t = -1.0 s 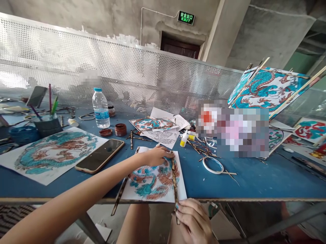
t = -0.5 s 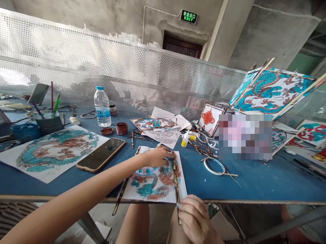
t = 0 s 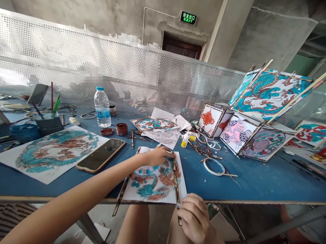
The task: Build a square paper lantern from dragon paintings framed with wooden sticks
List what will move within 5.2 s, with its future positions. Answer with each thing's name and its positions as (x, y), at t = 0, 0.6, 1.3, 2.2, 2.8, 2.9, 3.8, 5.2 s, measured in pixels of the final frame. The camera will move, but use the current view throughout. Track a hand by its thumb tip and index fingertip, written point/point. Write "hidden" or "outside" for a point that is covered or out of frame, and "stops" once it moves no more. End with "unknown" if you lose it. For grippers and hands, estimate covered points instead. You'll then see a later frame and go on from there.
small white glue bottle with yellow label: (185, 140) (185, 140) (185, 140) (183, 139) (170, 131) (169, 130) (156, 133) (157, 134)
left hand: (164, 158)/(177, 158) (158, 146)/(165, 142) (157, 140)/(159, 136) (150, 151)/(155, 144) (155, 142)/(157, 131) (160, 139)/(161, 128) (160, 137)/(159, 136) (158, 137)/(158, 138)
right hand: (183, 209)/(178, 213) (186, 208)/(180, 206) (198, 209)/(194, 202) (180, 141)/(181, 139) (164, 133)/(168, 132) (164, 133)/(166, 132) (154, 140)/(153, 129) (155, 140)/(155, 132)

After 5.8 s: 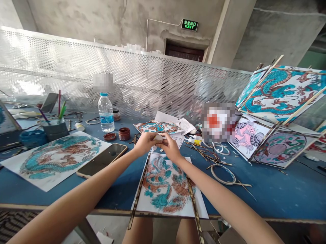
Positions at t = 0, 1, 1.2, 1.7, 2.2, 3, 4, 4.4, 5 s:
small white glue bottle with yellow label: (158, 139) (160, 137) (160, 137) (165, 138) (161, 141) (162, 138) (159, 139) (163, 138) (173, 138)
left hand: (161, 141)/(159, 143) (161, 139)/(162, 139) (165, 138)/(164, 137) (166, 140)/(169, 140) (165, 142)/(165, 140) (165, 143)/(169, 137) (157, 143)/(164, 138) (166, 142)/(168, 135) (177, 143)/(176, 135)
right hand: (157, 143)/(157, 137) (159, 141)/(158, 135) (160, 141)/(159, 133) (166, 136)/(162, 132) (161, 138)/(159, 135) (160, 143)/(160, 131) (157, 143)/(158, 136) (160, 142)/(161, 134) (169, 143)/(171, 136)

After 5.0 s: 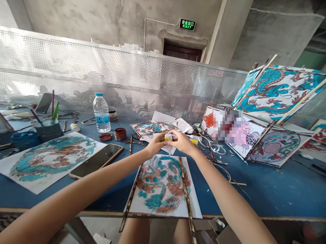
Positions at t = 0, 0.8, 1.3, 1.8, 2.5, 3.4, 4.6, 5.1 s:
small white glue bottle with yellow label: (168, 138) (174, 140) (177, 139) (157, 145) (137, 179) (142, 178) (189, 183) (194, 186)
left hand: (172, 143)/(172, 136) (179, 146)/(178, 137) (181, 145)/(180, 137) (160, 152)/(161, 142) (142, 189)/(144, 174) (147, 186)/(150, 174) (188, 191)/(190, 181) (197, 194)/(196, 180)
right hand: (164, 143)/(166, 137) (171, 146)/(173, 139) (174, 143)/(174, 137) (151, 157)/(150, 139) (127, 200)/(129, 176) (135, 197)/(136, 169) (184, 201)/(179, 174) (190, 203)/(185, 171)

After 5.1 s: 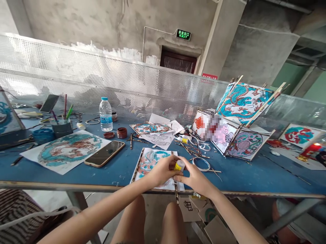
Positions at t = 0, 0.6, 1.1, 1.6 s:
small white glue bottle with yellow label: (179, 167) (179, 167) (195, 143) (202, 137)
left hand: (181, 172)/(181, 164) (147, 159)/(148, 155) (147, 147)/(148, 148) (141, 135)/(141, 133)
right hand: (174, 175)/(173, 158) (175, 169)/(179, 172) (194, 142)/(192, 143) (198, 139)/(201, 137)

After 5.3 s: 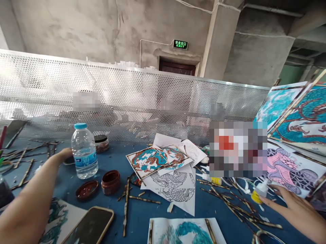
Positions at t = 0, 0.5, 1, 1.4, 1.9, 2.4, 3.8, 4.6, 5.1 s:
short mottled wooden stick: hidden hidden (51, 148) (105, 141) (185, 211) (183, 215) (180, 224) stops
right hand: (263, 194)/(269, 187) (266, 191)/(274, 183) (293, 182)/(313, 180) (317, 191)/(323, 174) (195, 206)/(187, 202) (200, 219)/(190, 215) (203, 222)/(197, 223) (211, 222)/(201, 230) (214, 224)/(206, 233)

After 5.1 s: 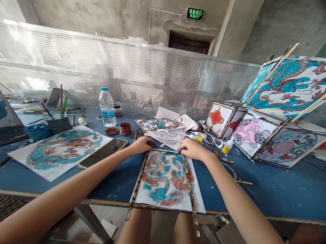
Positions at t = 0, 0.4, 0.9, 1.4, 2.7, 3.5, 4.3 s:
left hand: (155, 148)/(156, 146) (155, 148)/(156, 146) (155, 148)/(156, 147) (154, 149)/(156, 146) (153, 148)/(163, 151) (151, 146)/(161, 146) (146, 143)/(153, 143)
right hand: (184, 151)/(179, 155) (184, 151)/(178, 155) (183, 151)/(178, 154) (183, 151)/(178, 155) (177, 150)/(173, 154) (180, 147)/(178, 150) (178, 150)/(175, 154)

